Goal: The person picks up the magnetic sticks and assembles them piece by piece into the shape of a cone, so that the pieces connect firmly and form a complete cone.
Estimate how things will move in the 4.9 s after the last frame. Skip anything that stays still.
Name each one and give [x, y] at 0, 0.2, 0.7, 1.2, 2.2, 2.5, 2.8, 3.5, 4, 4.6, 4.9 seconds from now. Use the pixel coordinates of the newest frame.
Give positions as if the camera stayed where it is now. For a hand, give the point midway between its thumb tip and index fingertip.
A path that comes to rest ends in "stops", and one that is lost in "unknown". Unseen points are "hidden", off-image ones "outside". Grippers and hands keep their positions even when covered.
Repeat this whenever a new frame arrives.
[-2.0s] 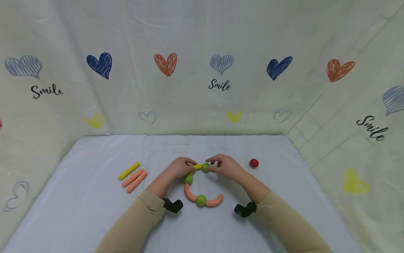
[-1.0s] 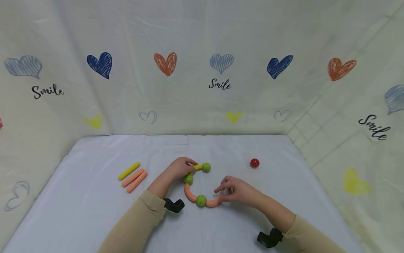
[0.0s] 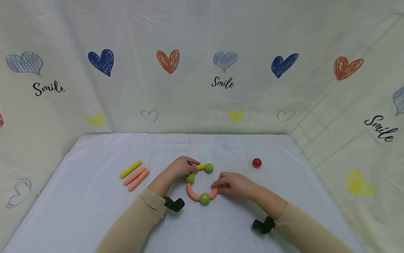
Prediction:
straight pink magnetic stick: [139, 181] [139, 181] [139, 181] [139, 181] [139, 181] [139, 181] [139, 181] [141, 179] [142, 177] [144, 178] [146, 175]
left hand: [204, 168] [204, 168] [205, 170] [205, 169] [198, 172] [196, 171] [188, 169] [155, 171] [153, 175] [154, 175] [158, 169]
right hand: [220, 192] [220, 189] [220, 185] [219, 181] [213, 171] stops

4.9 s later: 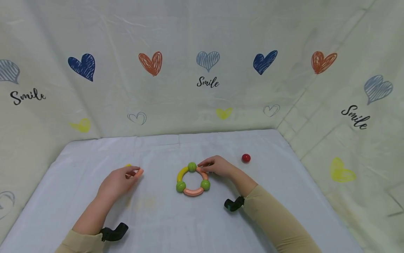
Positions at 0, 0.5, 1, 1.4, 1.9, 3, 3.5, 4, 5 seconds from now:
straight pink magnetic stick: [134, 178] [149, 172] [172, 162] [187, 156] [193, 157] stops
straight pink magnetic stick: [122, 180] [122, 180] [122, 180] [122, 180] [122, 180] [122, 180] [123, 178] [124, 177] [131, 176]
left hand: [146, 171] [155, 166] [177, 157] [192, 152] [199, 153] [173, 153] [138, 164] [133, 170] [142, 172]

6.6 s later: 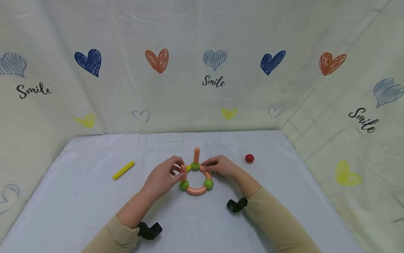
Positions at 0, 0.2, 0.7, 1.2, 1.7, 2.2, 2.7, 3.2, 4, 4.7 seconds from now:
straight pink magnetic stick: [196, 155] [196, 155] [196, 155] [196, 155] [196, 155] [201, 157] [206, 158] stops
straight pink magnetic stick: [184, 174] [184, 175] [185, 174] [185, 175] [185, 175] [182, 169] [182, 159] stops
left hand: [191, 171] [192, 173] [190, 169] [184, 182] [188, 186] [183, 180] [183, 168] [180, 164] [139, 162] [134, 166]
right hand: [208, 168] [208, 168] [208, 168] [208, 168] [207, 169] [208, 174] [207, 178] stops

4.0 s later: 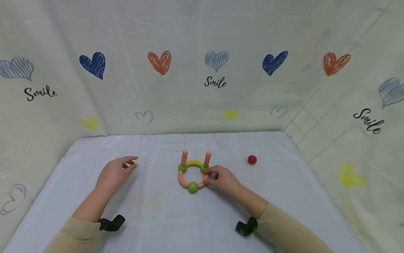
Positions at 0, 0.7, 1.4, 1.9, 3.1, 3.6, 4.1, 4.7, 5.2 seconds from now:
straight yellow magnetic stick: [134, 164] [130, 168] [131, 167] [137, 162] [190, 174] [194, 176] stops
left hand: [141, 163] [136, 166] [140, 165] [145, 160] [198, 172] [202, 172] [198, 169] [185, 178] [187, 179]
right hand: [208, 179] [209, 179] [208, 179] [209, 179] [209, 179] [209, 179] [209, 179] [208, 179] [218, 174]

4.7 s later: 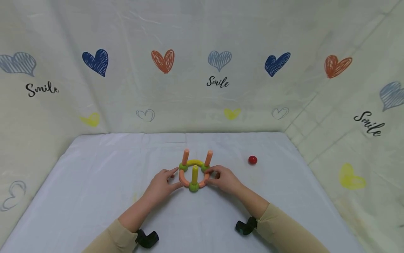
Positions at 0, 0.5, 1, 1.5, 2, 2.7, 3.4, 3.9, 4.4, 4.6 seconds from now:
red magnetic ball: [252, 160] [252, 160] [252, 160] [252, 160] [251, 161] [248, 158] [223, 149] [212, 147] stops
right hand: [209, 178] [219, 173] [251, 158] [259, 155] [255, 159] [253, 157] [227, 148] [216, 147] stops

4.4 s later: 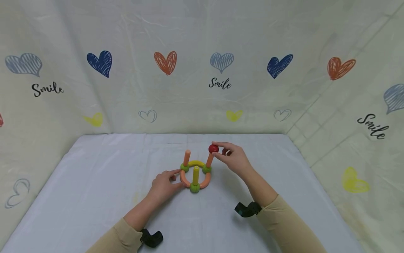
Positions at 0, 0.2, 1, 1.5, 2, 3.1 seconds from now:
red magnetic ball: [213, 149] [213, 149] [209, 149] [202, 150] [197, 151] [197, 151]
left hand: [189, 178] [187, 175] [193, 156] [198, 158] [198, 158] [197, 170]
right hand: [217, 149] [217, 149] [214, 149] [205, 150] [201, 152] [200, 152]

